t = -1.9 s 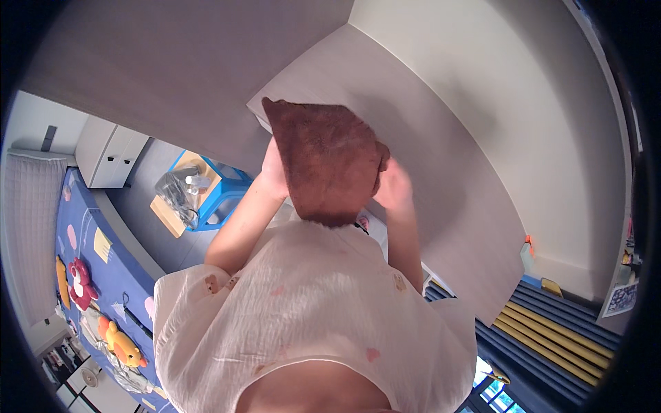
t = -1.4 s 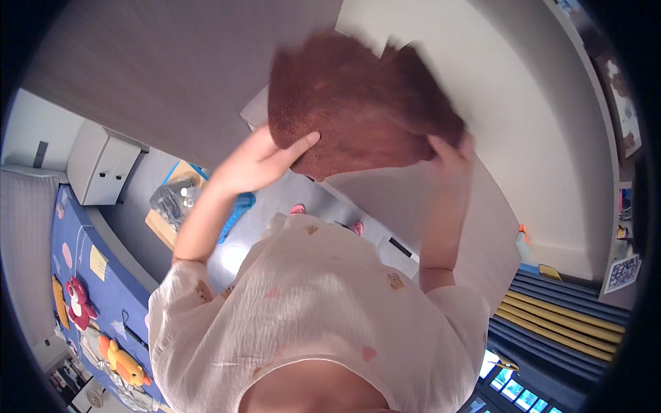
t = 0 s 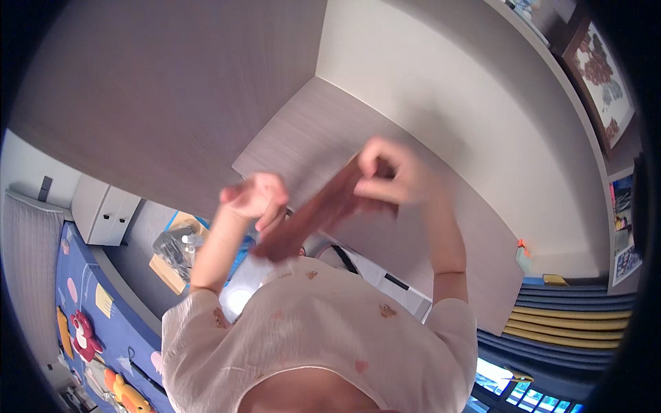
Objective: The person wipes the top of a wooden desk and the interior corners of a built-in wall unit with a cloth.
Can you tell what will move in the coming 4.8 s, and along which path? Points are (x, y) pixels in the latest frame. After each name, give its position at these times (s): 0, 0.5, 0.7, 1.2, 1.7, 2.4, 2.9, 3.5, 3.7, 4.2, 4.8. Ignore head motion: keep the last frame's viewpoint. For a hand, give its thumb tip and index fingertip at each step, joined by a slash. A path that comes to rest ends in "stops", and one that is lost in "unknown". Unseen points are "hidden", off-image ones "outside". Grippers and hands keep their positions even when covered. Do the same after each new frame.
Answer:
brown cloth: (325, 206) (351, 192) (357, 207) (312, 223) (299, 152) (318, 95) (330, 22) outside outside outside (315, 16)
left hand: (270, 179)/(303, 174) (352, 219)/(359, 202) (352, 209)/(358, 212) (324, 215)/(328, 215) (324, 207)/(334, 203) (141, 277)/(142, 275) (91, 212)/(95, 199) (110, 209)/(112, 197) (110, 208)/(112, 197) (109, 206)/(111, 195) (87, 207)/(87, 194)
right hand: (361, 192)/(369, 177) (358, 185)/(329, 168) (370, 175)/(340, 170) (324, 191)/(305, 201) (323, 135)/(298, 140) (315, 78)/(310, 90) (310, 22)/(322, 21) outside (248, 9)/outside outside (290, 28)/(297, 27)

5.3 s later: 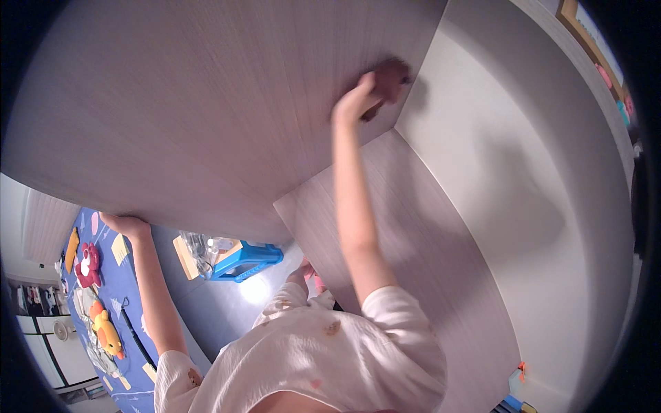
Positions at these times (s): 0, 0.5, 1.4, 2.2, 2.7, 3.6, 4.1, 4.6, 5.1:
brown cloth: (386, 83) (393, 131) (372, 136) (366, 129) (291, 199) (246, 136) (160, 170) (405, 55) (444, 15)
left hand: (107, 203)/(113, 187) (116, 207)/(120, 189) (128, 204)/(134, 185) (130, 191)/(141, 179) (132, 179)/(144, 165) (215, 309)/(220, 307) (241, 286)/(247, 287) (253, 307)/(256, 303) (255, 306)/(260, 304)
right hand: (365, 81)/(374, 84) (392, 121)/(383, 116) (367, 129)/(355, 118) (352, 130)/(351, 128) (281, 193)/(271, 180) (233, 143)/(267, 119) (151, 196)/(141, 164) (403, 44)/(401, 49) outside/(461, 15)

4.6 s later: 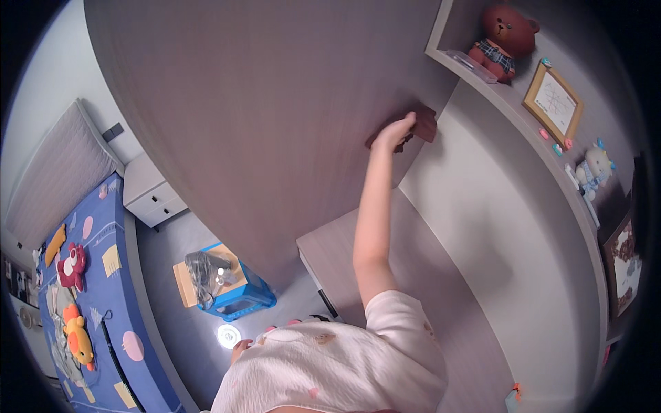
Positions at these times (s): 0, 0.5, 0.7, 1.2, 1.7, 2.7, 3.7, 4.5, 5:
brown cloth: (413, 127) (444, 95) (444, 92) (328, 113) (443, 36) (403, 9) hidden hidden (248, 229)
left hand: (250, 343)/(252, 339) (250, 342)/(255, 342) (253, 354)/(256, 353) (260, 347)/(263, 347) (258, 343)/(261, 342) (257, 355)/(259, 354) (268, 367)/(269, 366) (269, 371)/(271, 370) (245, 373)/(246, 373)
right hand: (414, 119)/(410, 122) (456, 79)/(456, 93) (460, 66)/(461, 78) (298, 138)/(336, 99) (429, 23)/(443, 19) outside unknown

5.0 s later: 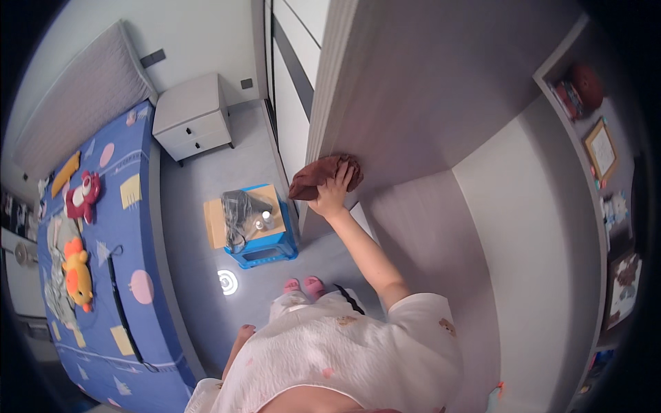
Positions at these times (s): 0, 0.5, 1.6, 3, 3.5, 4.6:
brown cloth: (324, 176) (441, 117) (340, 206) (305, 226) (326, 225) (359, 293)
left hand: (254, 325)/(254, 324) (252, 308)/(253, 308) (229, 349)/(231, 349) (226, 345)/(228, 345) (221, 364)/(222, 363) (237, 290)/(238, 292)
right hand: (301, 191)/(312, 165) (428, 102)/(438, 97) (349, 194)/(338, 185) (318, 219)/(312, 207) (332, 219)/(323, 208) (358, 292)/(353, 291)

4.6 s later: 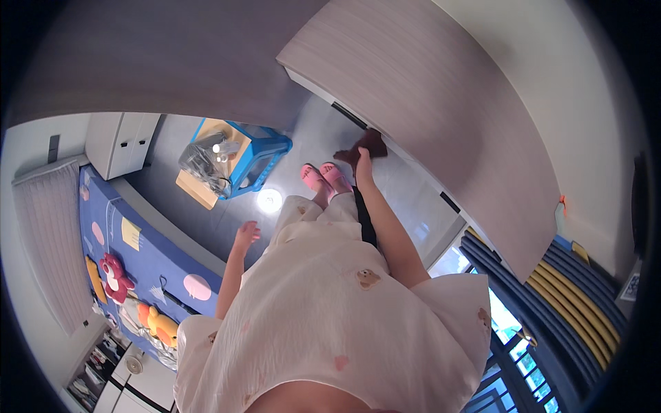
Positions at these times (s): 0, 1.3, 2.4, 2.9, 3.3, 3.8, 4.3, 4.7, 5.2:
brown cloth: (364, 148) (309, 151) (431, 202) (379, 169) (413, 232) (472, 257) (475, 243) (449, 229) (473, 281)
left hand: (255, 226)/(259, 226) (256, 244)/(259, 244) (295, 239)/(293, 237) (300, 231)/(300, 230) (296, 214)/(294, 213) (349, 213)/(346, 210) (353, 257)/(350, 254) (393, 247)/(390, 245) (467, 246)/(477, 237)
right hand: (362, 148)/(356, 149) (322, 140)/(304, 143) (427, 197)/(421, 205) (390, 169)/(380, 170) (428, 234)/(419, 225) (479, 255)/(474, 251) (472, 238)/(463, 243) (457, 233)/(447, 229) (482, 284)/(480, 276)

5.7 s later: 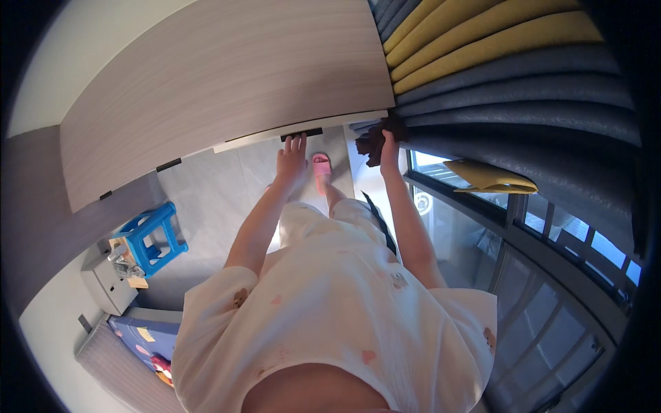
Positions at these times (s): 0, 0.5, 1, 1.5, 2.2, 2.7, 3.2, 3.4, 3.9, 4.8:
brown cloth: (378, 139) (389, 126) (353, 127) (308, 135) (231, 156) (270, 176) (283, 162) (273, 168) (269, 183) (266, 148)
white drawer with black handle: (302, 129) (301, 134) (299, 135) (302, 136) (294, 140) (295, 137) (272, 139) (266, 135) stops
left hand: (304, 162)/(303, 136) (308, 166)/(306, 139) (313, 163)/(310, 138) (319, 169)/(315, 153) (331, 160)/(322, 140) (316, 163)/(311, 149) (293, 159)/(286, 141) (281, 152)/(276, 139) (202, 155)/(207, 150) (205, 164)/(212, 163)
right hand: (387, 131)/(382, 130) (377, 136)/(384, 148) (336, 148)/(348, 152) (301, 160)/(315, 158) (236, 174)/(242, 167) (273, 159)/(263, 164) (290, 147)/(278, 143) (283, 156)/(271, 151) (280, 172)/(270, 164) (259, 163)/(273, 165)

